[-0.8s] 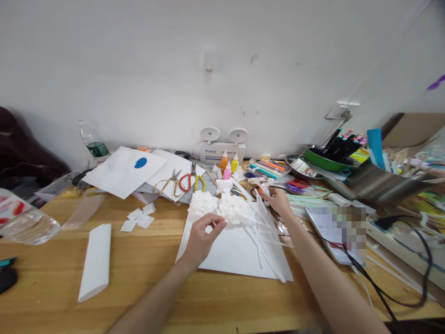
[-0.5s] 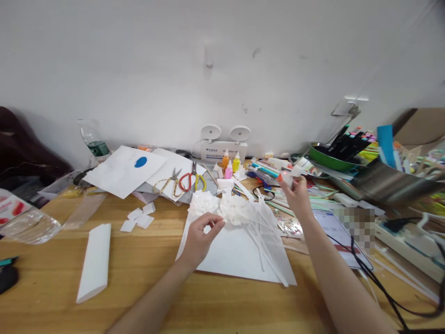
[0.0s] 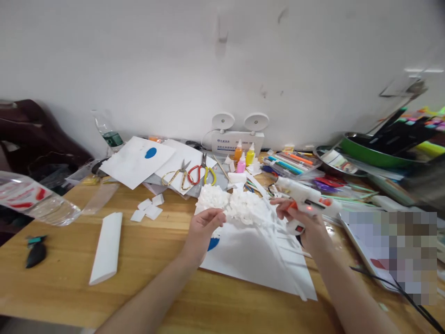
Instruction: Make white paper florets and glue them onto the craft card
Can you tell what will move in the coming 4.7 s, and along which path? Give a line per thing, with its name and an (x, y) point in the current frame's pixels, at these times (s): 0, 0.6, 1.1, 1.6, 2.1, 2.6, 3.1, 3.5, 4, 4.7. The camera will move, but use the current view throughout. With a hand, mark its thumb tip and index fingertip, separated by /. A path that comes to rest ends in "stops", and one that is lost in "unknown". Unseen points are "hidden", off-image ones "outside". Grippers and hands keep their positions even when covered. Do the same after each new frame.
white hot glue gun: (305, 197) (282, 225) (280, 226) (280, 226) (281, 226) (281, 226) (279, 227) (280, 227) stops
small white paper floret: (226, 213) (231, 218) stops
left hand: (224, 214)/(224, 215) (229, 218)/(230, 222) (228, 220)/(230, 221) stops
right hand: (289, 207)/(285, 210) (268, 236)/(270, 247) (265, 240)/(268, 249) (267, 239)/(270, 249) stops

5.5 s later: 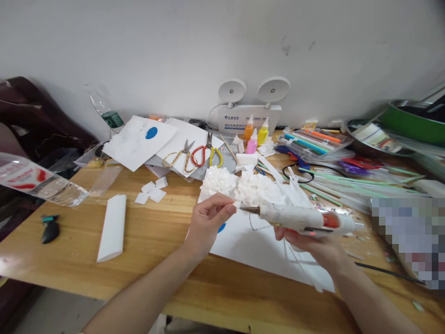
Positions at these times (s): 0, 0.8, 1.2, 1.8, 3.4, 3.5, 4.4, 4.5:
white hot glue gun: (299, 217) (301, 216) (301, 215) (327, 183) (304, 163) stops
small white paper floret: (237, 205) (238, 205) (239, 206) (239, 208) (216, 219) (216, 219) (220, 220) (220, 220)
left hand: (233, 207)/(235, 206) (235, 208)/(236, 208) (235, 209)/(236, 209) (235, 210)/(236, 210) (211, 221)/(215, 224) (210, 222)/(214, 225) (210, 224)/(217, 228) (212, 225)/(218, 229)
right hand: (283, 233)/(279, 238) (284, 231)/(281, 237) (284, 231)/(281, 238) (310, 183)/(305, 177) unknown

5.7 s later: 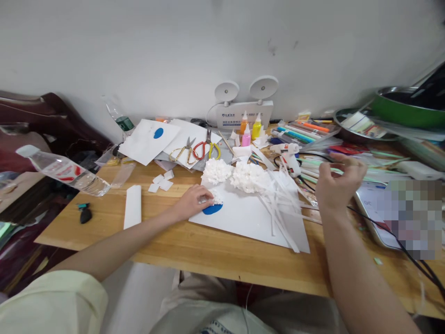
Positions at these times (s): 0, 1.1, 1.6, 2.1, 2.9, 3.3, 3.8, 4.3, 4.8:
white paper strip: hidden hidden hidden hidden (275, 210) (273, 206) (246, 188) (242, 182) (243, 189)
left hand: (215, 203)/(213, 200) (214, 201)/(212, 201) (213, 201)/(213, 200) (215, 202)/(213, 200) (215, 197)/(213, 193) (212, 192)/(212, 190) (221, 174)/(227, 171) (236, 178)/(238, 182) (241, 190)/(241, 194)
right hand: (327, 166)/(331, 153) (326, 166)/(331, 153) (326, 166)/(332, 153) (323, 165)/(326, 155) (266, 195)/(267, 192) (268, 189)/(267, 188) (249, 172)/(250, 170) (247, 181)/(244, 177) (244, 188)/(244, 191)

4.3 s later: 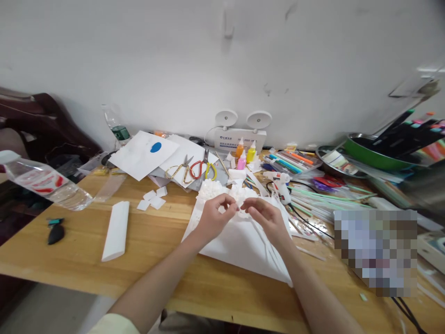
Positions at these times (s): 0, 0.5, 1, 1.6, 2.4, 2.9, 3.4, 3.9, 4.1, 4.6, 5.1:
white paper strip: (241, 210) (241, 217) (239, 215) (238, 218) (239, 218) (239, 218) (240, 215) (239, 215) (239, 216) (239, 214) (239, 212)
left hand: (236, 206)/(237, 210) (239, 218)/(240, 221) (236, 214)/(239, 218) (233, 216)/(236, 219) (235, 218)/(242, 221) (235, 219)/(242, 221) (238, 216)/(242, 217) (237, 214)/(238, 217) (236, 215)/(239, 218) (236, 216)/(242, 216) (237, 216)/(242, 215)
right hand: (246, 210)/(242, 204) (243, 216)/(242, 218) (241, 215)/(240, 216) (239, 217)/(240, 218) (241, 217)/(241, 220) (241, 217)/(241, 220) (243, 216)/(242, 217) (242, 217)/(242, 219) (241, 218)/(241, 219) (242, 216)/(242, 218) (243, 215)/(241, 214)

